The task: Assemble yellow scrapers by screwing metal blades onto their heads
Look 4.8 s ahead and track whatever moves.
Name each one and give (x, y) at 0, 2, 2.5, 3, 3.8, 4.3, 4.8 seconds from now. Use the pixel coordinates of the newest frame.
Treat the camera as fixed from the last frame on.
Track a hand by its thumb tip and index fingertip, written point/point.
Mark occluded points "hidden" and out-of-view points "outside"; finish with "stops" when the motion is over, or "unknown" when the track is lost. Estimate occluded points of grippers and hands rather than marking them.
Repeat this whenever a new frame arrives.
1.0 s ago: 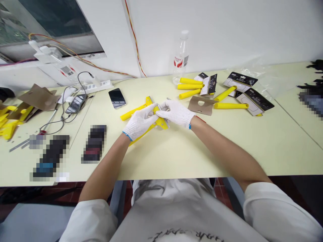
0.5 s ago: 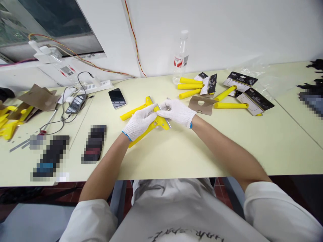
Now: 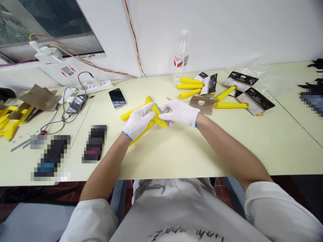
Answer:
yellow scraper with metal blade: (151, 124) (137, 110) (137, 109) (137, 110) (140, 111) (143, 113) (144, 113)
left hand: (155, 113)/(157, 105) (142, 107)/(141, 112) (143, 109)/(142, 113) (143, 109)/(142, 113) (146, 110)/(144, 115) (151, 112)/(148, 117) (152, 111)/(148, 117)

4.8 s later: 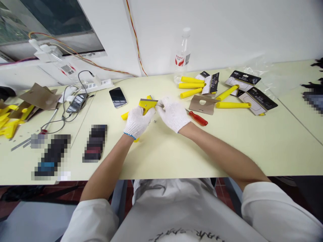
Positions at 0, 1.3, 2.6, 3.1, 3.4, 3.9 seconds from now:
yellow scraper with metal blade: (144, 112) (145, 112) (136, 109) (137, 109) (138, 109) (140, 108)
red-handled screwdriver: (191, 114) (191, 114) (176, 118) (175, 118) (176, 118) (178, 120)
left hand: (153, 110)/(148, 117) (154, 110)/(153, 115) (142, 106)/(142, 110) (144, 105)/(143, 111) (143, 105)/(142, 112) (143, 106)/(142, 108)
right hand: (157, 106)/(157, 109) (156, 104)/(155, 98) (179, 123)/(185, 127) (179, 123)/(184, 127) (179, 123)/(184, 127) (178, 126)/(188, 129)

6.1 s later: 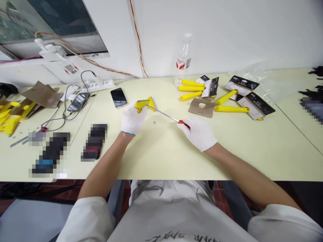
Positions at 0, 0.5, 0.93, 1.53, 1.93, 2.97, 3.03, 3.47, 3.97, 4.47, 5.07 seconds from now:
red-handled screwdriver: (177, 120) (177, 119) (177, 119) (176, 125) (178, 123) (176, 125) (176, 125) (176, 123) (178, 125) (178, 123) (180, 126)
right hand: (178, 123)/(182, 129) (179, 122)/(182, 128) (177, 122)/(183, 130) (174, 126)/(180, 134) (177, 120)/(184, 133) (172, 129)/(182, 135) (172, 130)/(182, 133) (175, 128)/(183, 131) (176, 125)/(178, 135) (178, 123)/(184, 133) (176, 121)/(184, 135)

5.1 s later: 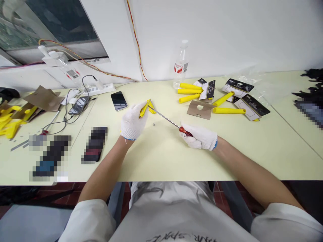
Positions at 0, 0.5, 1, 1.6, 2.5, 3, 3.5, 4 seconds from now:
yellow scraper with metal blade: (143, 112) (137, 114) (138, 109) (157, 102) (167, 101) (187, 84) (196, 95) (194, 97)
red-handled screwdriver: (177, 127) (184, 118) (192, 122) stops
cardboard packaging card: (200, 110) (200, 110) (200, 109) (177, 104) (175, 100) (199, 73) (206, 85) (204, 88)
yellow scraper body: (150, 109) (150, 109) (150, 109) (150, 109) (150, 109) (141, 110) stops
metal scraper blade: hidden (153, 105) (153, 105) hidden hidden hidden (152, 104) (148, 94)
left hand: (146, 110)/(148, 105) (139, 97)/(139, 104) (138, 98)/(132, 96) (153, 94)/(137, 104) (161, 98)/(152, 104) (147, 94)/(146, 93) (140, 112)/(137, 112) (142, 109)/(142, 101)
right hand: (175, 123)/(183, 136) (188, 120)/(191, 124) (205, 103)/(204, 101) (186, 104)/(188, 105) (178, 97)/(185, 99) (204, 71)/(204, 65) (216, 82)/(210, 80) (161, 123)/(159, 124)

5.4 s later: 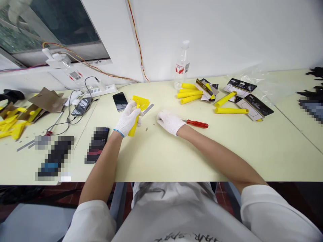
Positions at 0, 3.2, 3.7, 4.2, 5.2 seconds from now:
yellow scraper body: (136, 118) (130, 131) (130, 131) (130, 131) (148, 114)
metal scraper blade: (148, 110) (148, 110) (151, 105) (154, 100) (173, 106)
yellow plastic clamp plate: (141, 99) hidden hidden hidden (168, 103)
left hand: (140, 109)/(138, 105) (131, 93)/(129, 93) unknown

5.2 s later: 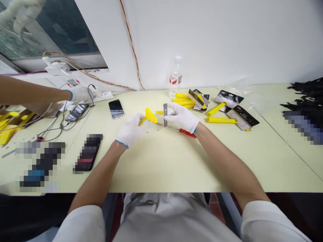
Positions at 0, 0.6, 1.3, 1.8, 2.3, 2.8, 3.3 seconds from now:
yellow scraper body: (142, 122) (145, 124) (150, 128) stops
metal scraper blade: (166, 115) (165, 116) (161, 124) stops
left hand: (146, 122)/(143, 122) (148, 125)/(148, 123) (151, 130)/(151, 128) stops
right hand: (162, 119)/(163, 111) (161, 113)/(159, 115) (158, 124)/(165, 124) stops

